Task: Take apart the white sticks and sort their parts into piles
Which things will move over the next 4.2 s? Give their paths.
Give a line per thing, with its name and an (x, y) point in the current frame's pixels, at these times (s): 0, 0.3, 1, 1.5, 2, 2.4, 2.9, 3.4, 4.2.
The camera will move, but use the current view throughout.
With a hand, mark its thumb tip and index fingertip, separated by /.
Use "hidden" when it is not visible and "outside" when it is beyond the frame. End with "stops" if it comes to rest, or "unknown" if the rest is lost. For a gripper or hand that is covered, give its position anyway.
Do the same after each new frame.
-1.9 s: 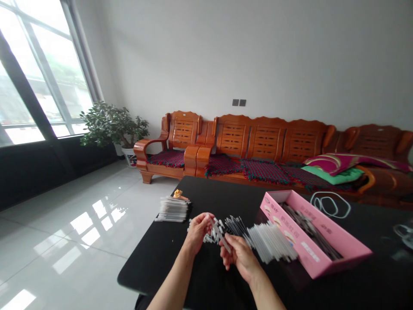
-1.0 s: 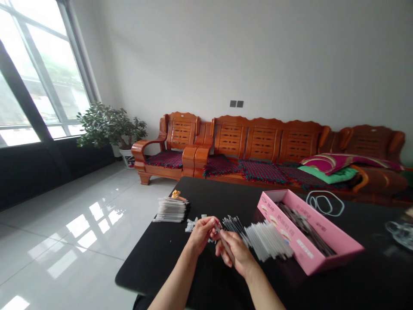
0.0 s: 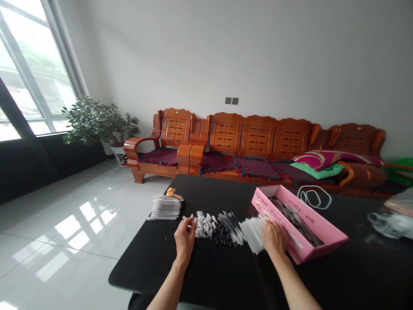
white plastic stick: hidden hidden (162, 218) (162, 218) (171, 222) (204, 225) (205, 227) (198, 217) (196, 216)
left hand: (197, 222)/(195, 220) (196, 222)/(194, 220) (191, 222)/(190, 215) (170, 222)/(173, 219) (186, 219)/(189, 220) (213, 226)/(220, 225) (206, 221)/(209, 222) (205, 218)/(207, 223) (204, 217)/(206, 222)
right hand: (268, 225)/(265, 223) (266, 225)/(263, 223) (239, 233)/(235, 225) (239, 232)/(235, 224) (237, 233)/(233, 225) (222, 228)/(219, 230) (218, 234)/(214, 232) (217, 231)/(214, 232) (216, 230)/(213, 230)

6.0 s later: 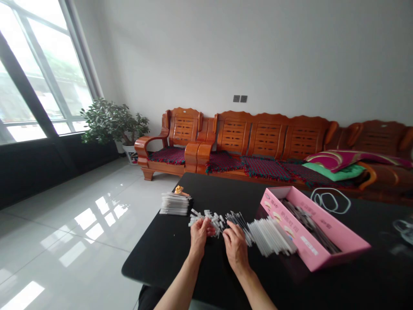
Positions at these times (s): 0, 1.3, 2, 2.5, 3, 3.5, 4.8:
white plastic stick: (201, 217) (215, 230) (226, 241) (225, 232) (224, 230) (266, 224) hidden
left hand: (209, 217)/(210, 222) (216, 223)/(219, 223) (218, 218)/(222, 221) (219, 217)/(223, 221) (212, 212)/(215, 215) (202, 217)/(201, 216) (193, 219)/(194, 213)
right hand: (226, 232)/(223, 234) (225, 235)/(221, 235) (223, 228)/(218, 235) (224, 226)/(221, 236) (225, 231)/(225, 240) (267, 228)/(265, 222) (247, 232)/(244, 221)

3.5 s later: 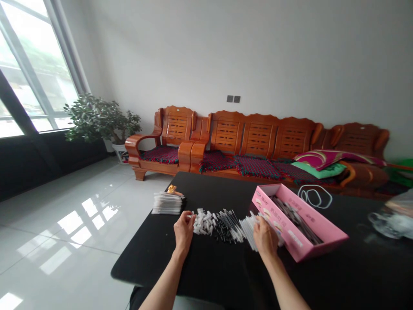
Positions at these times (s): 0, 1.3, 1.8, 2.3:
left hand: (195, 215)/(194, 215) (186, 218)/(187, 212) (170, 219)/(174, 212) (171, 218)/(173, 219)
right hand: (257, 224)/(255, 219) (239, 228)/(235, 218) stops

